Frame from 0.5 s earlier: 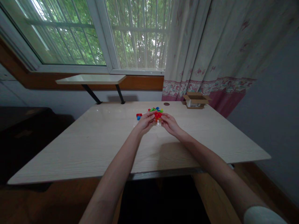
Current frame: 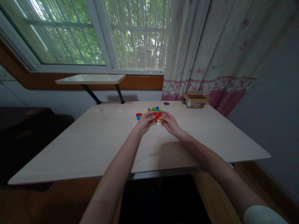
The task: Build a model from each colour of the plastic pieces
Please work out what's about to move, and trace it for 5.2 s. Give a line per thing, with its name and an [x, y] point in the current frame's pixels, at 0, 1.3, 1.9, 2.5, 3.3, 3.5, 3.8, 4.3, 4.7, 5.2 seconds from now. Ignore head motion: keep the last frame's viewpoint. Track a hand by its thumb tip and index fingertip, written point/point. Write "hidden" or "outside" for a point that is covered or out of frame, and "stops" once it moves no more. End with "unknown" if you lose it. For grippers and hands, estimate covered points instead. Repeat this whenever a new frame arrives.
right hand: [161, 116]/[161, 113] [162, 116]/[162, 115] [161, 116]/[161, 114] [161, 117]/[161, 114] [159, 119]/[159, 112] [158, 119]/[158, 113] [158, 120]/[161, 113] [157, 121]/[161, 114] [160, 117]/[161, 115] [160, 117]/[159, 113]

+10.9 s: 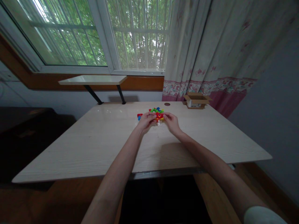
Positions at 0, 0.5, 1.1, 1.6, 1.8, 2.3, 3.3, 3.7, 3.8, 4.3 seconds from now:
right hand: [163, 115]/[161, 114] [163, 116]/[162, 117] [162, 117]/[160, 114] [163, 116]/[161, 114] [163, 115]/[161, 116] [162, 116]/[161, 115] [159, 120]/[161, 113] [161, 118]/[162, 112] stops

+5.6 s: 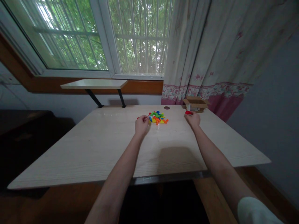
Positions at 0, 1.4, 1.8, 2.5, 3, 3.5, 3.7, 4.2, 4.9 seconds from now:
red square plastic piece: [138, 118] [138, 118] [138, 118] [138, 118] [138, 118] [138, 119] [138, 119] [141, 113] [158, 118]
left hand: [149, 119]/[149, 119] [144, 119]/[144, 120] [144, 120]/[144, 120] [136, 118]/[137, 118] [137, 122]/[140, 117] [136, 122]/[137, 119] [137, 122]/[136, 119] [139, 116]/[139, 113] [156, 120]/[156, 116]
right hand: [186, 114]/[190, 112] [184, 116]/[189, 115] [184, 115]/[189, 114] [185, 115]/[192, 111] [169, 119]/[168, 115] [164, 124]/[161, 121] [164, 123]/[162, 121] [164, 122]/[162, 121] [161, 121]/[160, 115]

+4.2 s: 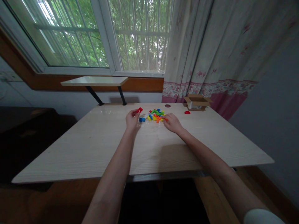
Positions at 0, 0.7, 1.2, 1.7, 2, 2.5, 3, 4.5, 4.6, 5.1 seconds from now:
red square plastic piece: [140, 110] [157, 116] [158, 115] [157, 116] [157, 117] [158, 117] [157, 119] [159, 118] stops
left hand: [139, 113]/[139, 110] [155, 117]/[156, 114] [156, 119]/[156, 113] [155, 117]/[156, 114] [156, 116]/[158, 117] [155, 115]/[158, 121] [156, 115]/[158, 122] [157, 119]/[157, 116] stops
right hand: [164, 120]/[161, 119] [160, 119]/[159, 113] [161, 118]/[160, 114] [162, 118]/[160, 113] [161, 119]/[160, 115] [160, 120]/[158, 114] [158, 123]/[159, 117] [160, 122]/[160, 117] [159, 123]/[160, 118] [161, 118]/[162, 117]

